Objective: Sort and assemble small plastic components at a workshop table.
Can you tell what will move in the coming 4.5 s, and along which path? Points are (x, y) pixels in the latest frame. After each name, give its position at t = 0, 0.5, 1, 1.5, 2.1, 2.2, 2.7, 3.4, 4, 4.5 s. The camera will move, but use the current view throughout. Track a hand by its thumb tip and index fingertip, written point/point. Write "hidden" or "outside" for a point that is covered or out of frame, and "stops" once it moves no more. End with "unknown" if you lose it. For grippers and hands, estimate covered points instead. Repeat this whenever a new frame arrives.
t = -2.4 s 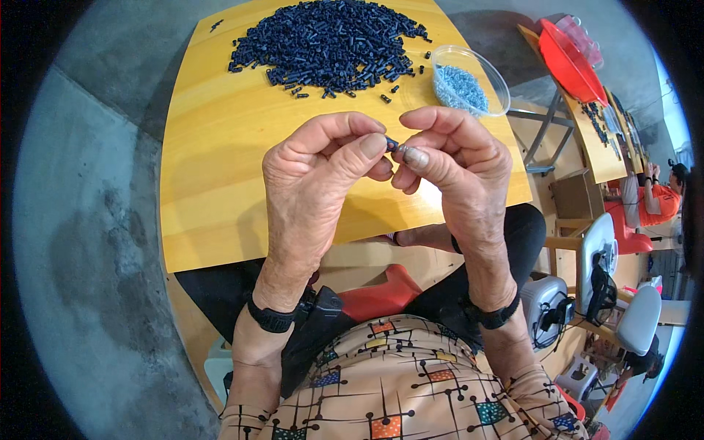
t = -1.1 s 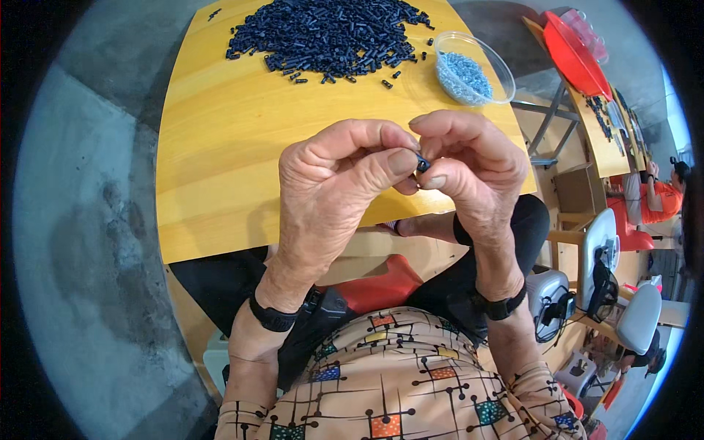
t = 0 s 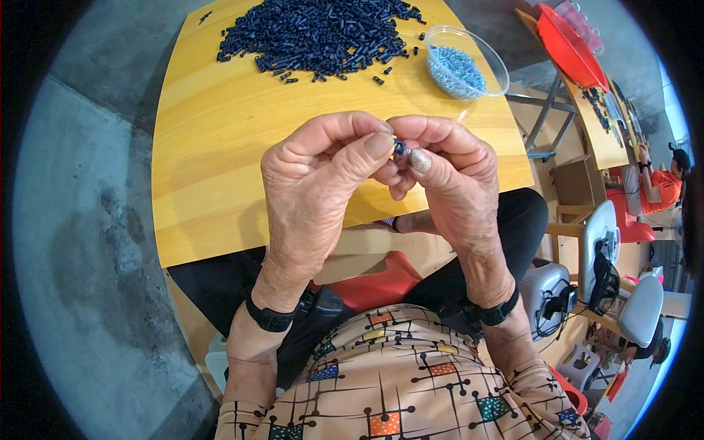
dark blue plastic shell piece: (398, 147) (400, 154) (400, 164) (381, 136) (408, 157) (408, 157) (406, 156) (403, 158) (402, 158) (390, 157)
small silver metal insert: (407, 153) (408, 158) (403, 165) (386, 137) (397, 145) (399, 147) (409, 155) hidden hidden hidden
left hand: (379, 141)/(383, 126) (385, 148)/(386, 133) (390, 160)/(388, 142) (359, 132)/(359, 120) (394, 152)/(400, 163) (397, 152)/(402, 164) (395, 146)/(399, 163) (401, 159)/(403, 172) (390, 152)/(396, 164) (386, 146)/(388, 167)
right hand: (409, 154)/(394, 124) (408, 159)/(394, 129) (404, 168)/(395, 145) (394, 148)/(389, 129) (410, 164)/(412, 148) (410, 166)/(411, 147) (421, 156)/(401, 146) (410, 167)/(403, 155) (407, 158)/(400, 146) (393, 158)/(388, 147)

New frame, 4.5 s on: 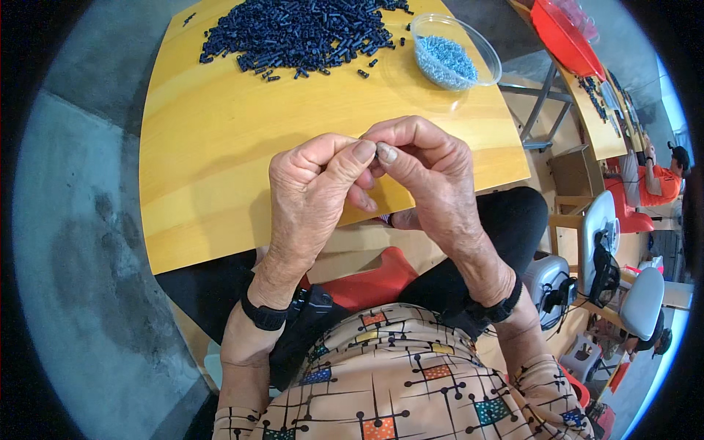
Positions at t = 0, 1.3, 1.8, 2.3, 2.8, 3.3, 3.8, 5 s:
dark blue plastic shell piece: (375, 153) (384, 143) (360, 131) (326, 119) (328, 107) (341, 119) (350, 126) (357, 142)
dark blue plastic shell piece: (363, 74) (363, 74) (363, 74) (363, 74) (363, 74) (364, 115) (357, 126) (357, 141)
small silver metal insert: hidden (388, 143) (364, 131) (329, 119) (332, 108) (345, 119) (353, 127) hidden
left hand: (370, 141)/(374, 164) (372, 146)/(378, 136) (340, 129)/(358, 131) (306, 121)/(323, 118) (307, 111)/(323, 106) (323, 115)/(337, 113) (336, 122)/(345, 119) (348, 139)/(352, 135)
right hand: (380, 153)/(373, 142) (389, 154)/(395, 136) (441, 129)/(442, 115) (391, 104)/(394, 87) (374, 76)/(377, 67) (379, 120)/(372, 111) (376, 131)/(370, 122) (368, 150)/(366, 132)

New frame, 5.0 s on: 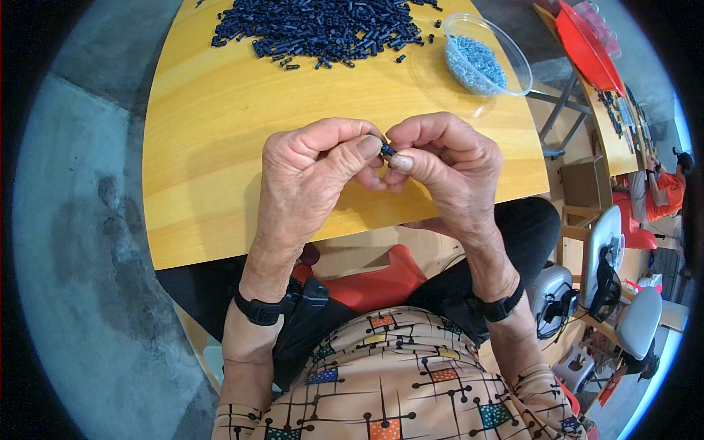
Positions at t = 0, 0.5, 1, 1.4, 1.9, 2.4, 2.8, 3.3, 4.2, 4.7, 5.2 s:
dark blue plastic shell piece: (384, 147) (385, 148) (392, 149) (398, 151) (392, 145) (392, 144) (410, 165) (435, 225) (437, 204) (435, 198) (426, 196)
dark blue plastic shell piece: (391, 152) (394, 155) (404, 156) (409, 157) (408, 158) (404, 159) (420, 173) (453, 217) (449, 210) (447, 205) (439, 203)
left hand: (375, 144)/(378, 138) (376, 143)/(385, 136) (384, 147)/(398, 158) (385, 142)/(404, 160) (395, 149)/(404, 160) (390, 144)/(405, 156) (401, 158)/(417, 176) (421, 225)/(454, 218) (404, 186)/(436, 203) (410, 182)/(437, 207) (404, 188)/(427, 202)
right hand: (396, 157)/(395, 137) (396, 171)/(387, 131) (394, 183)/(386, 133) (398, 184)/(390, 131) (398, 179)/(395, 133) (395, 183)/(393, 130) (395, 217)/(386, 134) (410, 288)/(400, 203) (414, 250)/(396, 177) (405, 229)/(395, 175) (398, 236)/(389, 172)

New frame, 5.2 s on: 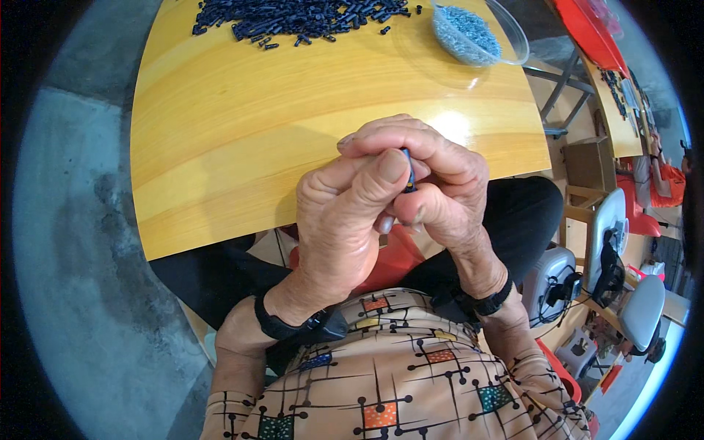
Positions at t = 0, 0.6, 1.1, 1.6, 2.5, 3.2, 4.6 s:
dark blue plastic shell piece: (408, 169) (408, 195) (397, 164) (396, 168) (392, 172) (402, 183) (406, 167)
dark blue plastic shell piece: (411, 174) (409, 197) (399, 167) (398, 171) (396, 175) (405, 186) (410, 169)
left hand: (380, 160)/(411, 176) (384, 171)/(408, 190) (370, 143)/(400, 177) (357, 147)/(395, 166) (363, 152)/(398, 168) (369, 157)/(401, 177) (370, 151)/(409, 169)
right hand: (379, 214)/(366, 144) (375, 238)/(368, 150) (372, 194)/(363, 151) (369, 211)/(351, 138) (367, 217)/(350, 156) (379, 228)/(356, 162) (407, 193)/(401, 134)

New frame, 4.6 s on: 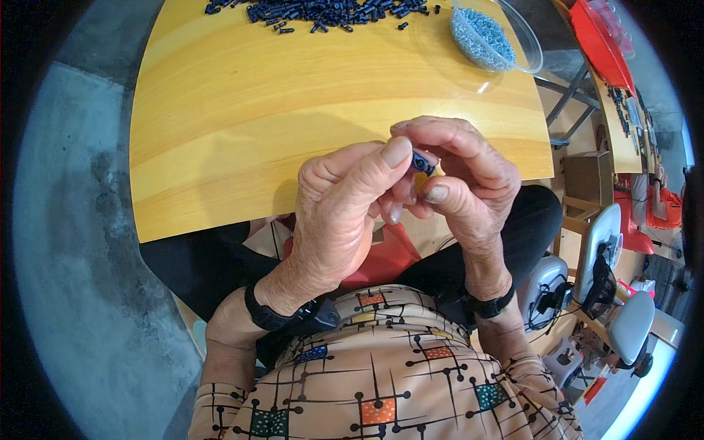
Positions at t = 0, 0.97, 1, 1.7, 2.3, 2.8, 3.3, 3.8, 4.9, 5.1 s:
dark blue plastic shell piece: (403, 25) (403, 25) (403, 25) (403, 25) (403, 25) (401, 32) (379, 57) (370, 75) (354, 53) (354, 56)
left hand: (386, 144)/(422, 166) (404, 164)/(419, 178) (402, 160)/(420, 178) (411, 123)/(421, 133) (392, 91)/(385, 127) (360, 75)/(360, 115) (344, 62)/(352, 57) (348, 69)/(369, 82) (335, 49)/(361, 53) (335, 51)/(357, 54)
right hand: (419, 190)/(417, 129) (432, 169)/(427, 158) (434, 167)/(428, 156) (563, 53)/(560, 50) (486, 60)/(484, 38) (415, 37)/(407, 24) (383, 64)/(383, 60) (379, 74)/(374, 58) (484, 17)/(479, 14) (487, 17)/(480, 17)

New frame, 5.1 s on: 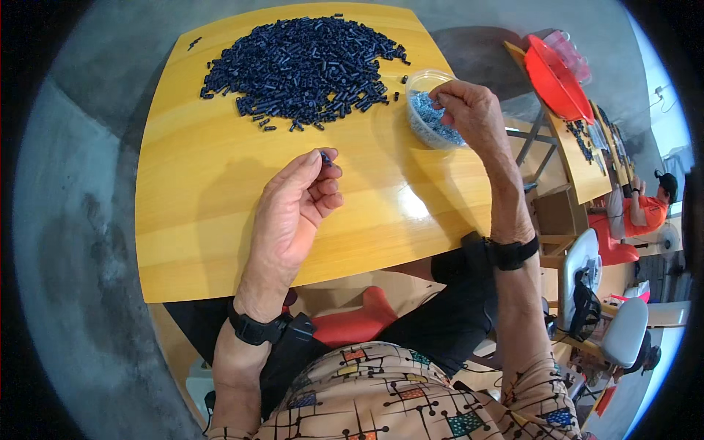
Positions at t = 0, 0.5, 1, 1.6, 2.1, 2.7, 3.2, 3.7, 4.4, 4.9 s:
dark blue plastic shell piece: hidden hidden hidden hidden hidden hidden hidden (393, 179) (396, 184) (378, 186)
small silver metal insert: hidden (438, 99) (451, 88) hidden hidden hidden hidden (409, 181) (411, 186) (406, 188)
left hand: (311, 156)/(329, 156) (309, 158)/(330, 154) (315, 155)/(334, 153) (311, 180)/(310, 186) (334, 97)/(329, 101) (336, 106)/(331, 100) (349, 105)/(347, 101) (386, 186)/(390, 173) (388, 193)/(390, 178) (371, 194)/(378, 179)
right hand: (440, 98)/(435, 97) (442, 98)/(433, 98) (454, 89)/(446, 88) (450, 103)/(452, 100) (452, 105)/(452, 92) (453, 111)/(458, 103) (466, 120)/(468, 110) (419, 182)/(406, 166) (419, 189)/(408, 173) (414, 190)/(404, 179)

